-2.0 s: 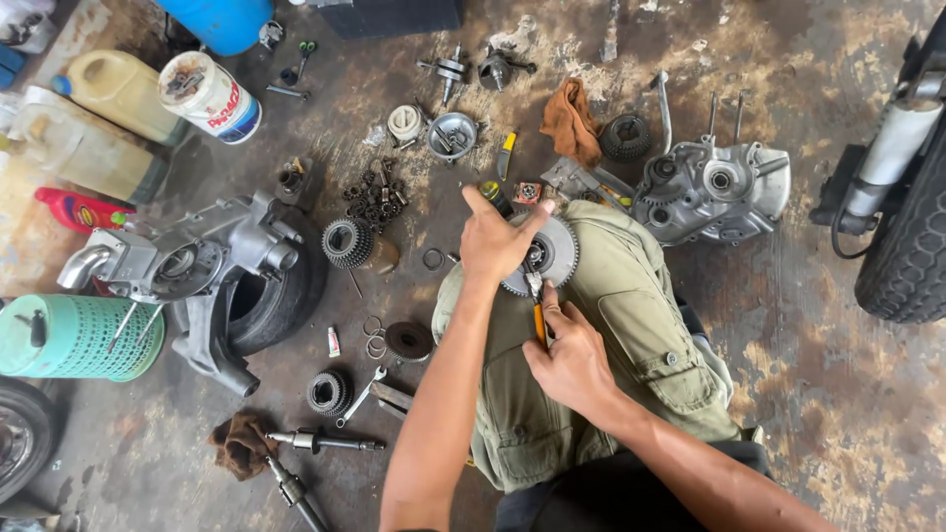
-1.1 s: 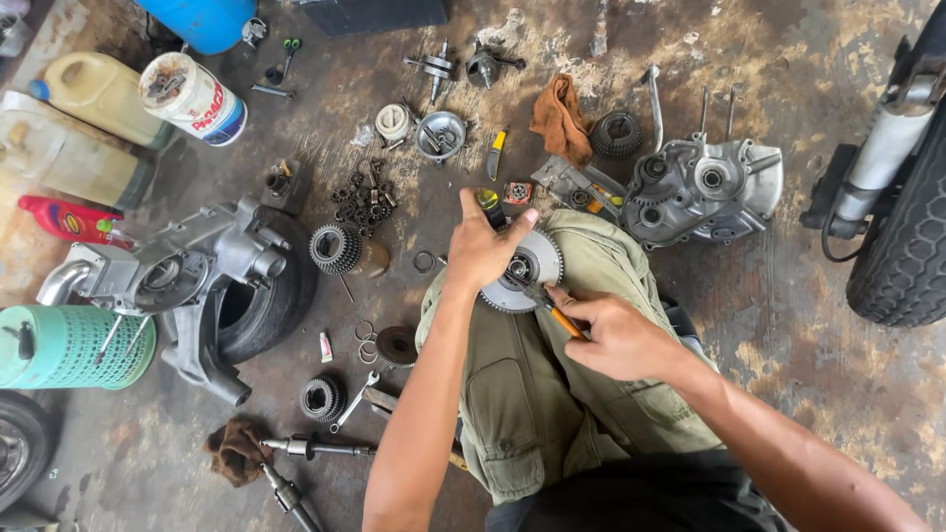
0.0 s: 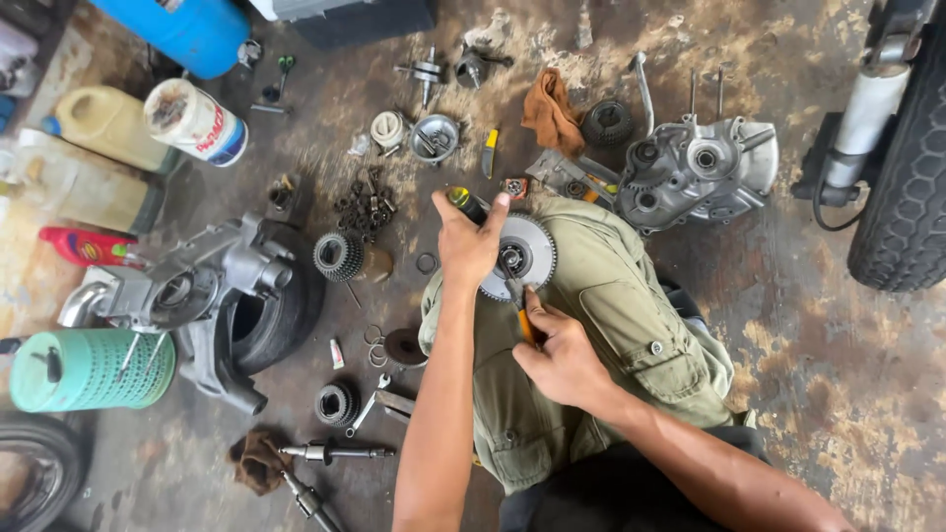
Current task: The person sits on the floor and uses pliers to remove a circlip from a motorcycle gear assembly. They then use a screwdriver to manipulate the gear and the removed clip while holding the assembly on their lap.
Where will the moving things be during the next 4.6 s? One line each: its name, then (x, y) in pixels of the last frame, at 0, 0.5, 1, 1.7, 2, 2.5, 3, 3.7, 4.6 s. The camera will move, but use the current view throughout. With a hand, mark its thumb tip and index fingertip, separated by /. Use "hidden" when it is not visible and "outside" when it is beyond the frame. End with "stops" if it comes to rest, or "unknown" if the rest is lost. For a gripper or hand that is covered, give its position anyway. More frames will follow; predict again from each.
large silver toothed gear assembly: (514, 257) (512, 262) (508, 265) (509, 267) (507, 271) (509, 268) (509, 268) (509, 268) (501, 278)
orange-handled pliers: (523, 316) (533, 320) (542, 314) (556, 307) (566, 316) (655, 228) (586, 208) hidden (531, 183)
screwdriver with yellow and black handle: (473, 208) (474, 214) (471, 214) (452, 212) (442, 213) (430, 228) (471, 204) (477, 174) (596, 321)
left hand: (506, 201)/(460, 197) (508, 204)/(461, 202) (504, 205)/(459, 203) (467, 199)/(447, 200) (458, 195)/(431, 189) (454, 214)/(417, 211) (499, 204)/(472, 174) (511, 179)/(482, 137) (469, 268)/(484, 234)
right hand: (519, 348)/(512, 303) (534, 354)/(521, 322) (559, 347)/(537, 293) (576, 336)/(545, 289) (589, 348)/(560, 293) (658, 256)/(657, 214) (608, 225)/(607, 211) (519, 189)/(503, 105) (603, 346)/(646, 326)

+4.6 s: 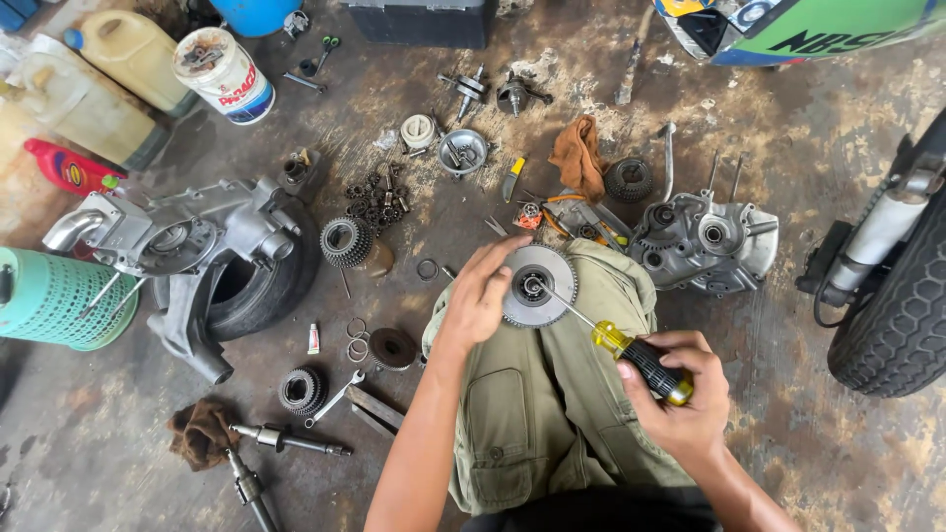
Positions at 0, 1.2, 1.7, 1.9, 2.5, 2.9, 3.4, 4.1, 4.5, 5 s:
large silver toothed gear assembly: (534, 285) (539, 284) (541, 283) (542, 284) (540, 280) (540, 271) (538, 268) (546, 272) (547, 267) (543, 279)
screwdriver with yellow and black handle: (621, 346) (604, 341) (608, 337) (615, 337) (603, 333) (591, 334) (574, 340) (544, 352) (543, 342) (583, 382)
left hand: (509, 269)/(526, 239) (537, 286)/(553, 240) (526, 279)/(561, 255) (546, 317)/(570, 255) (572, 286)/(560, 246) (573, 284)/(559, 241) (571, 289)/(541, 237) (575, 280)/(552, 234) (576, 276)/(566, 235) (560, 281)/(549, 226)
right hand: (623, 370)/(671, 359) (615, 353)/(588, 322) (616, 353)/(595, 325) (618, 351)/(598, 321) (604, 349)/(592, 321) (596, 351)/(586, 325) (580, 353)/(568, 348) (553, 358)/(538, 338) (551, 350)/(533, 333) (586, 404)/(579, 369)

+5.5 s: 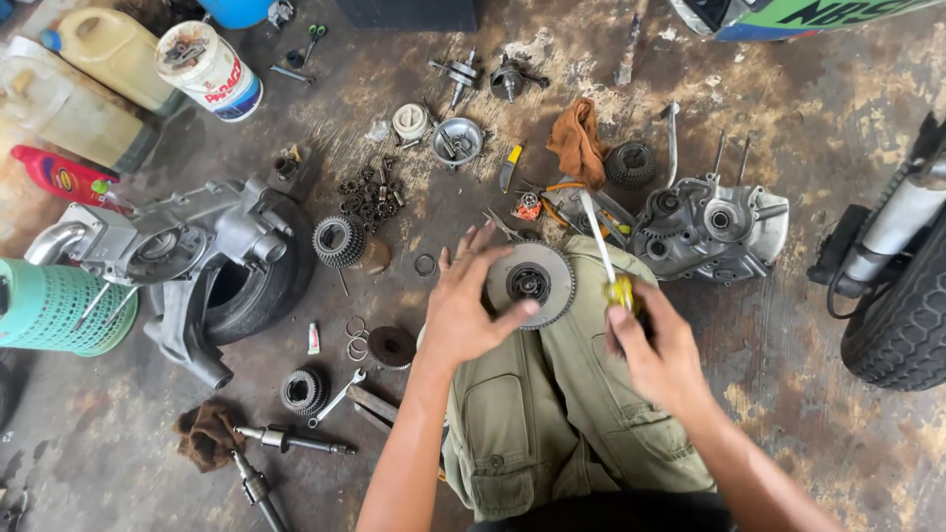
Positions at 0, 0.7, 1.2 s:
large silver toothed gear assembly: (529, 285) (527, 285) (460, 181)
screwdriver with yellow and black handle: (619, 291) (553, 227) (499, 88)
left hand: (536, 309)/(512, 251) (545, 337)/(533, 254) (485, 233)/(463, 145)
right hand: (617, 311)/(615, 289) (546, 243)/(557, 233) (492, 104)/(511, 99)

